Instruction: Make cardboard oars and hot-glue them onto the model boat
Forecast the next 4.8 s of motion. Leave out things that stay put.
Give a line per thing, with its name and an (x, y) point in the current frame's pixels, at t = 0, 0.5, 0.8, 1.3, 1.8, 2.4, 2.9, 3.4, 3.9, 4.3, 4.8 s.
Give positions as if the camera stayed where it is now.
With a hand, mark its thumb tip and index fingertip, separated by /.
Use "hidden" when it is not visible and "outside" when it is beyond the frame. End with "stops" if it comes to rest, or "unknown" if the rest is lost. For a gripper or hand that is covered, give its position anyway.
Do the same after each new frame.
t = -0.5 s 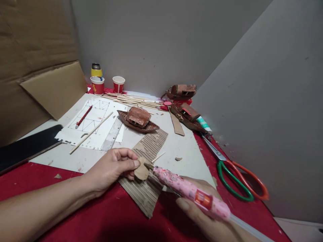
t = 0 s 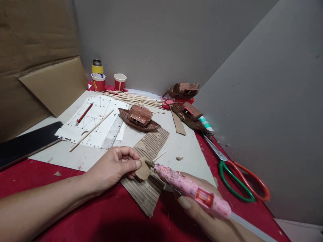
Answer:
pink hot glue gun: hidden hidden (209, 166) (207, 167) (219, 194) stops
small oval cardboard paddle blade: (143, 169) (142, 165) (133, 151) (134, 153) (136, 158) (136, 161) (141, 177) (139, 179) (138, 180) (138, 183) (136, 173)
short wooden stick: (159, 156) (159, 156) (159, 156) (159, 156) (158, 155) (159, 153) (155, 168) (151, 171) (150, 170) (149, 171) (152, 153)
left hand: (146, 163)/(139, 163) (143, 159)/(138, 160) (133, 147)/(131, 149) (134, 148)/(131, 150) (137, 152)/(133, 154) (139, 154)/(135, 155) (146, 172)/(142, 171) (143, 174)/(140, 173) (146, 176)/(138, 173) (150, 177)/(139, 175) (145, 164)/(135, 165)

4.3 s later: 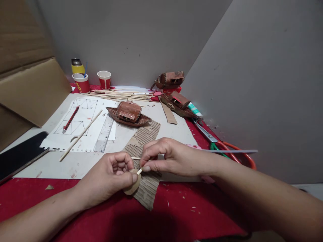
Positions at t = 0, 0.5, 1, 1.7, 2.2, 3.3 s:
small oval cardboard paddle blade: (132, 183) (129, 174) (136, 182) (136, 175) (136, 172) (130, 158)
short wooden stick: (143, 168) (143, 150) (153, 158) (153, 158) (151, 157) (162, 188)
left hand: (143, 175)/(133, 174) (137, 163)/(127, 166) (144, 171)/(136, 174) (140, 168)/(139, 171) (138, 164)/(137, 167) (131, 154)/(126, 153)
right hand: (143, 171)/(141, 173) (155, 142)/(152, 136) (142, 169)/(140, 164) (143, 165)/(143, 165) (144, 161)/(143, 154) (198, 161)/(205, 168)

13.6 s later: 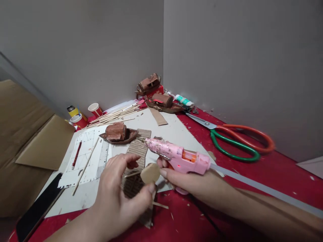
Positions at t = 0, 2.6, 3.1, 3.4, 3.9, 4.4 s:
pink hot glue gun: (177, 157) (166, 185) (170, 187) (169, 188) (167, 188) (171, 190)
small oval cardboard paddle blade: (150, 173) (126, 178) (126, 177) stops
left hand: (148, 179)/(140, 159) (126, 171)/(123, 173) stops
right hand: (158, 168)/(160, 170) (151, 191)/(161, 199) (157, 194)/(166, 198) unknown

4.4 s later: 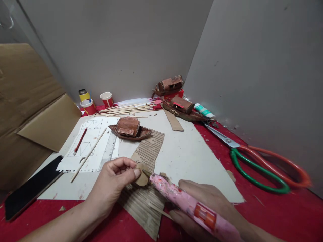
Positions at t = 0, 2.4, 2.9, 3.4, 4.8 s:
pink hot glue gun: (188, 203) (191, 203) (196, 190) (202, 174) hidden
left hand: (142, 170)/(138, 170) (144, 173)/(139, 173) (142, 176)/(138, 175) outside (142, 172)/(137, 172)

